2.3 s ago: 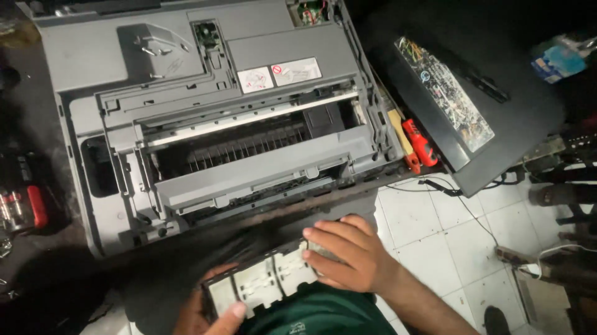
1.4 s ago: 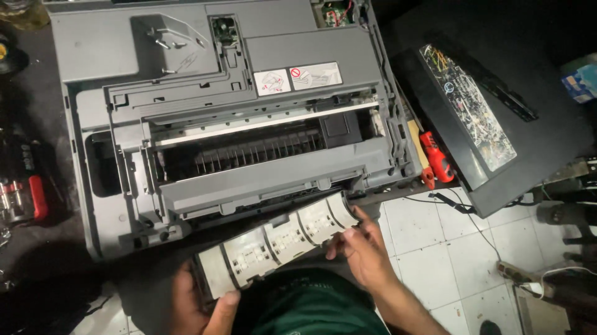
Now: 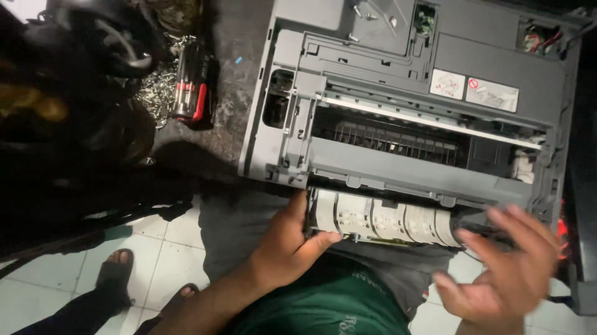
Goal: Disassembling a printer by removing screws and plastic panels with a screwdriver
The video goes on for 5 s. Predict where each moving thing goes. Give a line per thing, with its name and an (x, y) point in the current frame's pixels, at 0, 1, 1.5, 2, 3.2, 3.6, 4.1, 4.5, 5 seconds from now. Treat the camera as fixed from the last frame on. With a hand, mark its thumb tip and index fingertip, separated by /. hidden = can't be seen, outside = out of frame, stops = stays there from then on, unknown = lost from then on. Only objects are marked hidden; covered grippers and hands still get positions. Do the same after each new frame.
curved white paper guide: (384, 221) (332, 212) (330, 213) (330, 211) (331, 211) (336, 213) (381, 213) (382, 213) (389, 212)
left hand: (336, 235)/(327, 195) (332, 220)/(323, 180) (327, 221)/(320, 180) (326, 221)/(323, 180) (325, 222)/(318, 181) (323, 213)/(322, 187) (320, 215)/(315, 212) (325, 233)/(318, 212) (319, 219)/(324, 213)
right hand: (438, 279)/(464, 235) (324, 282)/(326, 193) (318, 275)/(324, 195) (321, 266)/(322, 191) (330, 262)/(323, 189) (338, 252)/(322, 190) (409, 250)/(461, 172) (416, 234)/(426, 213) (420, 243)/(450, 220)

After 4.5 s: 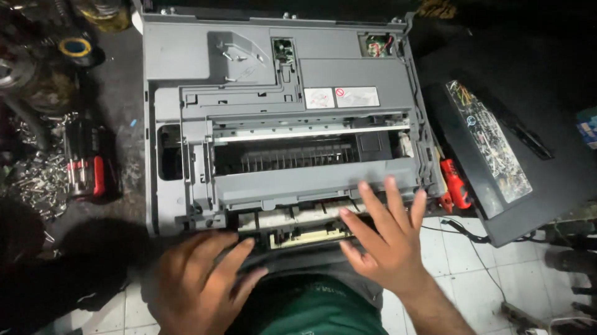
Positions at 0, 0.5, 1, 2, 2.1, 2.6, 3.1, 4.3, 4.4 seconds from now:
curved white paper guide: (303, 226) (312, 221) (304, 225) (319, 219) (316, 221) (315, 219) (327, 206) stops
long black plastic strip: (522, 132) (522, 132) (522, 132) (522, 132) (522, 132) (522, 132) (522, 132) (506, 113) (506, 112)
left hand: (261, 263)/(246, 246) (248, 252)/(252, 245) (245, 254)/(245, 259) (244, 268)/(238, 260) (241, 271)/(232, 254) (230, 272)/(224, 248) (230, 239)/(198, 233) (157, 211)/(135, 162) (164, 216)/(141, 159)
right hand: (343, 233)/(341, 213) (348, 240)/(365, 211) (355, 244)/(383, 217) (359, 241)/(405, 212) (361, 241)/(409, 213) (367, 235)/(389, 213) (369, 209)/(405, 193) (511, 134)/(532, 114) (509, 128)/(523, 112)

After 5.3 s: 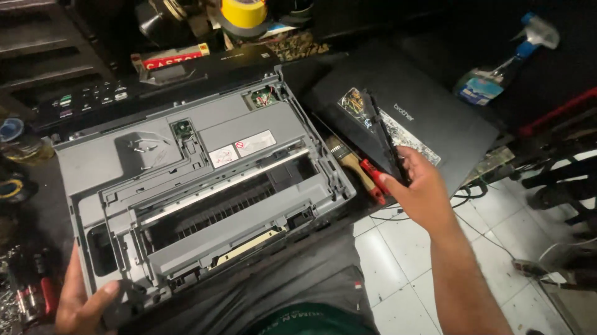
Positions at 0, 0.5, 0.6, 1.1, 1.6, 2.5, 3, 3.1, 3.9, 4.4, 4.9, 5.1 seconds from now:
grey Brother printer body: (201, 181) (201, 181) (201, 181) (202, 181) (186, 221) (195, 210) (203, 214) (200, 216) (218, 211) (218, 220) (199, 209) (193, 208)
long black plastic strip: (384, 140) (381, 145) (380, 145) (359, 170) (368, 170) (321, 137) (339, 149) (358, 181) (403, 160) (385, 126) (352, 96) (348, 90)
left hand: (113, 283)/(86, 232) (109, 283)/(81, 236) (109, 283)/(80, 236) (140, 304)/(91, 263) (43, 285)/(6, 259) (73, 281)/(16, 279) (129, 322)/(51, 322) (131, 324)/(59, 313) outside outside (245, 298)/(250, 301) (239, 299)/(249, 297)
right hand: (384, 175)/(392, 151) (409, 144)/(367, 151) (419, 142)/(366, 152) (348, 197)/(354, 170) (343, 200)/(350, 180) (316, 166)/(316, 137) (329, 176)/(326, 141) (340, 234)/(343, 209) (364, 196)/(374, 177) (348, 178)/(358, 151) (322, 146)/(330, 126) (320, 143)/(323, 124)

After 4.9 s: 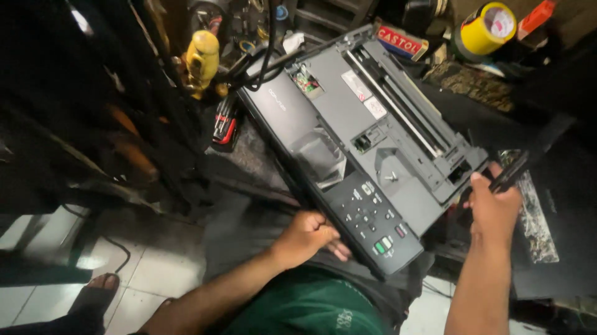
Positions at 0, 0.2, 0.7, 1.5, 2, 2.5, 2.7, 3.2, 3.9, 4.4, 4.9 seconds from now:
grey Brother printer body: (359, 149) (360, 145) (362, 164) (416, 131) (422, 137) (388, 135) (387, 133) (378, 131) (371, 123) stops
long black plastic strip: (527, 158) (528, 152) (546, 142) outside (591, 203) (596, 109) stops
red-handled screwdriver: (515, 226) (515, 226) (515, 226) (515, 226) (515, 226) (503, 234) (497, 234) (537, 222) outside outside outside
left hand: (340, 235)/(341, 239) (342, 231)/(347, 236) (367, 265)/(378, 273) (416, 226)/(424, 234) (413, 308)/(425, 271) (349, 211)/(375, 144) (350, 208)/(379, 150) (355, 214)/(372, 152) (389, 175)/(371, 152) (365, 158)/(369, 154) (509, 172)/(524, 145)
right hand: (477, 176)/(492, 166) (475, 173)/(486, 161) (485, 169)/(489, 155) (564, 162)/(560, 150) (536, 219)/(558, 206) (479, 269)/(497, 258) (477, 269)/(496, 263) (549, 269)/(558, 264) outside outside outside

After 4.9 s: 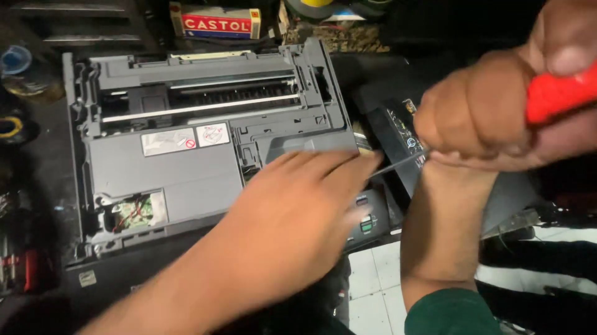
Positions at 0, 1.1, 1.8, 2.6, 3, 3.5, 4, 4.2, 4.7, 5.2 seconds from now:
red-handled screwdriver: (536, 102) (421, 96) (463, 115) (457, 108) (465, 101) (499, 118) (548, 143) (510, 161) hidden hidden
left hand: (355, 215)/(360, 174) (405, 175)/(419, 157) (396, 174)/(410, 163) (401, 189)/(386, 170) (347, 177)/(349, 180) (352, 176)/(347, 174) (297, 147)/(298, 155) (299, 142)/(313, 131) (254, 212)/(254, 216) (258, 202)/(240, 214)
right hand: (566, 132)/(566, 59) (537, 115)/(516, 108) outside/(547, 71) outside/(545, 79) (591, 90)/(544, 48) outside/(594, 106) outside outside unknown

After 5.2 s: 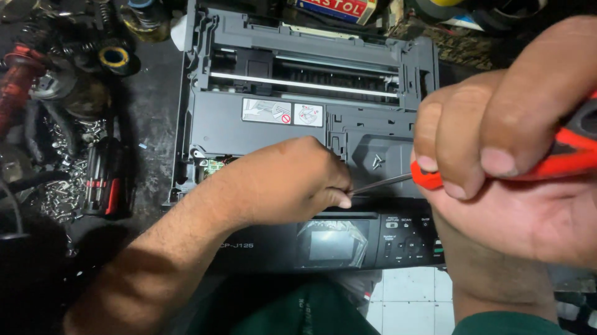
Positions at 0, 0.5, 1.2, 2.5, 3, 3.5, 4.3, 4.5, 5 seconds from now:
red-handled screwdriver: (429, 173) hidden (463, 186) (436, 161) (471, 183) (501, 183) (589, 168) (595, 177) hidden
left hand: (349, 201)/(326, 207) (376, 228)/(386, 227) (374, 202)/(396, 192) (367, 233)/(350, 197) (302, 191)/(309, 206) (319, 192)/(313, 192) (378, 164)/(364, 153) (369, 165)/(363, 137) (211, 193)/(225, 193)

